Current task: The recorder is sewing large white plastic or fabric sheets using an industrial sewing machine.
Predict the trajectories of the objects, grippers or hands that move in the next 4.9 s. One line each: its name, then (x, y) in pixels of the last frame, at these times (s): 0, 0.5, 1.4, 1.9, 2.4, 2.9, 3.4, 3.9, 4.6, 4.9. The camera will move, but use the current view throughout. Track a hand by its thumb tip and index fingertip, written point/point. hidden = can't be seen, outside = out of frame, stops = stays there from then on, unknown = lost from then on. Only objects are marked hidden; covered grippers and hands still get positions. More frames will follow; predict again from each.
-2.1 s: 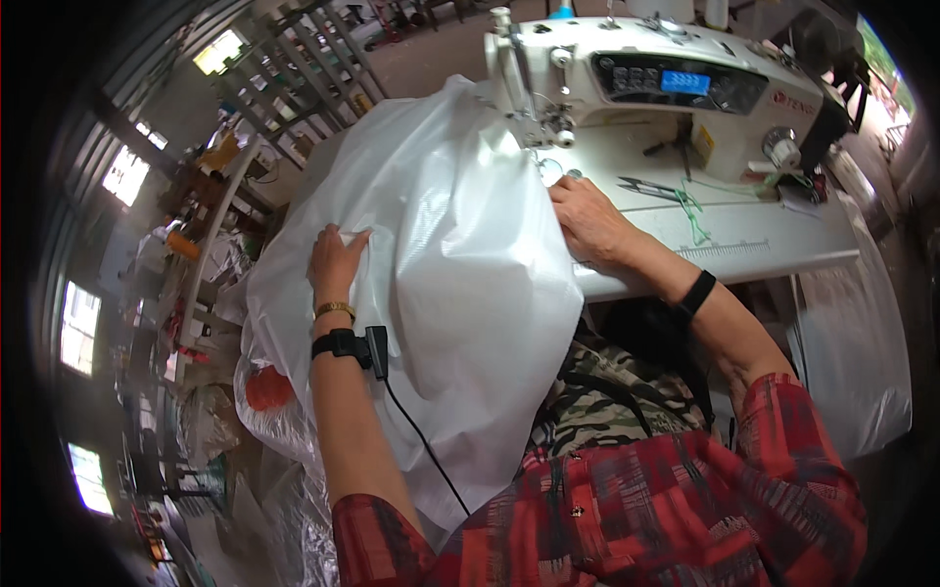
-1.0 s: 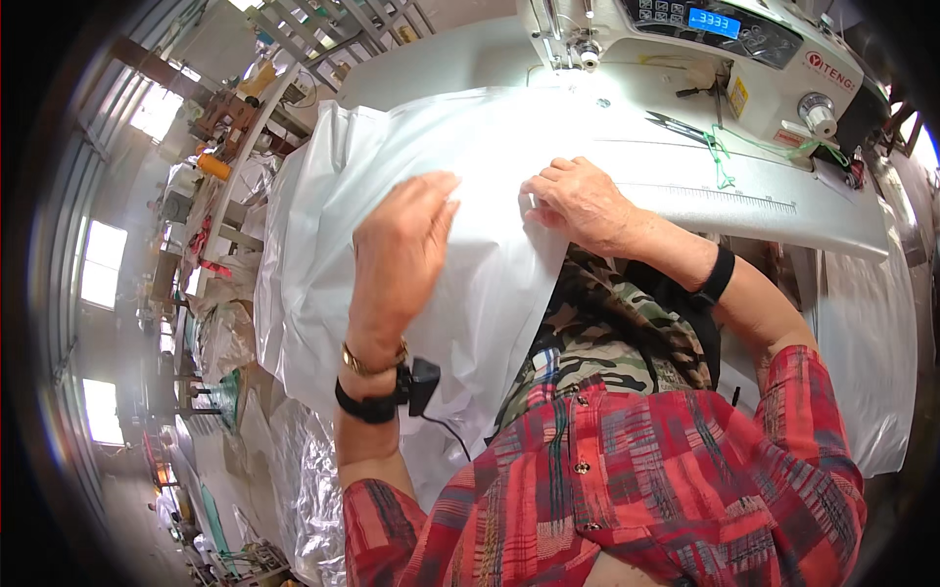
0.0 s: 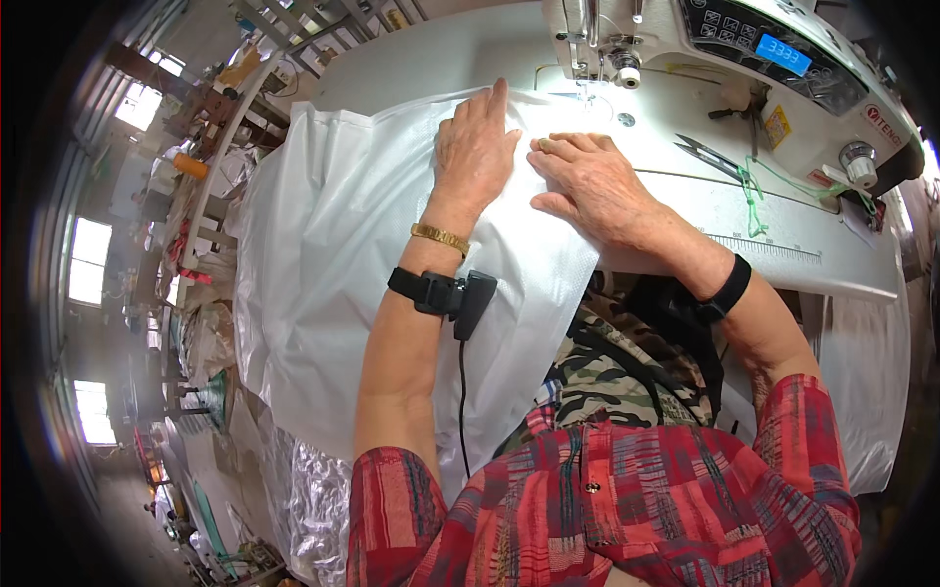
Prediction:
left hand: (517, 131)/(501, 90) (487, 87)/(485, 93) (483, 106)/(488, 96) (505, 135)/(516, 126) (519, 154)/(532, 139) (517, 142)/(516, 133) (507, 121)/(511, 132) (509, 122)/(510, 125) (503, 128)/(507, 120) (484, 131)/(496, 121)

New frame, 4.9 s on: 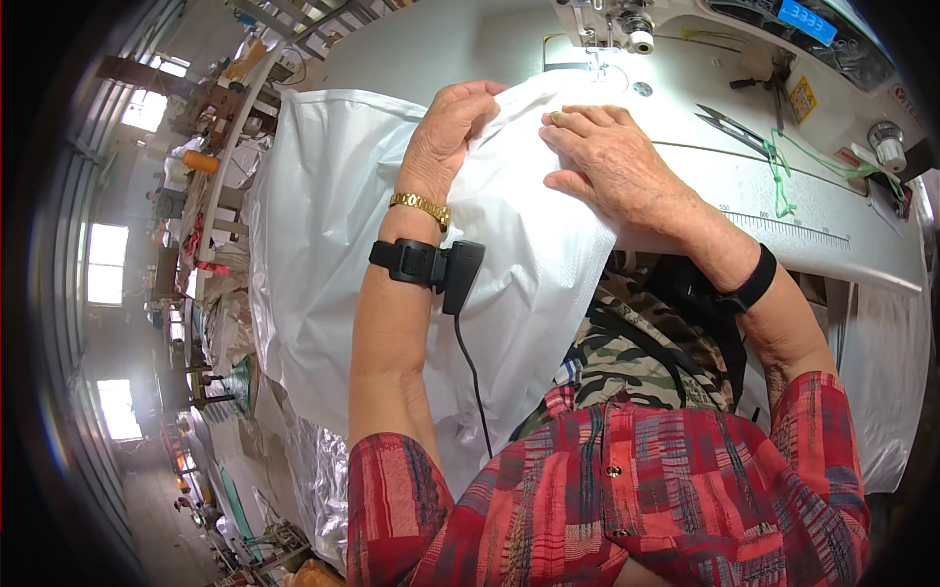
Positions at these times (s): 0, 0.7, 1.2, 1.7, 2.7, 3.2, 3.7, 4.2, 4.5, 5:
left hand: (494, 103)/(506, 92) (504, 94)/(505, 101) (519, 104)/(514, 102) (488, 53)/(488, 47) (492, 123)/(493, 125) (497, 130)/(495, 133) (502, 123)/(498, 128) (494, 127)/(489, 134) (496, 126)/(492, 129) (491, 131)/(487, 131)
right hand: (551, 176)/(552, 135) (551, 175)/(554, 132) (553, 177)/(555, 132) (550, 178)/(550, 133) (551, 178)/(553, 136) (608, 217)/(595, 156) unknown

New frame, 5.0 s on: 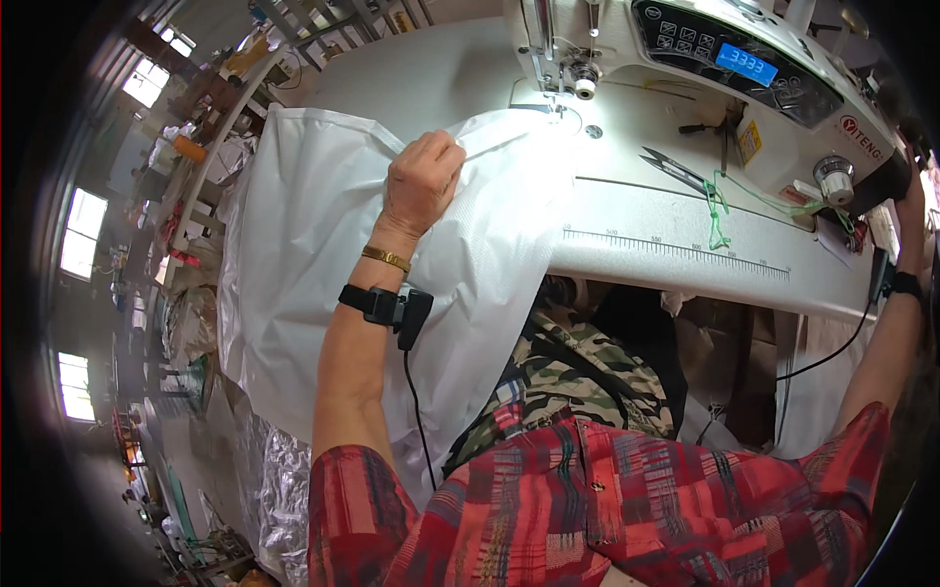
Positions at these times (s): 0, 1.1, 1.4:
large white plastic sheet: (389, 264) (379, 286) (385, 282)
left hand: (457, 162)/(453, 162) (450, 187)/(449, 186) (460, 186)/(456, 186)

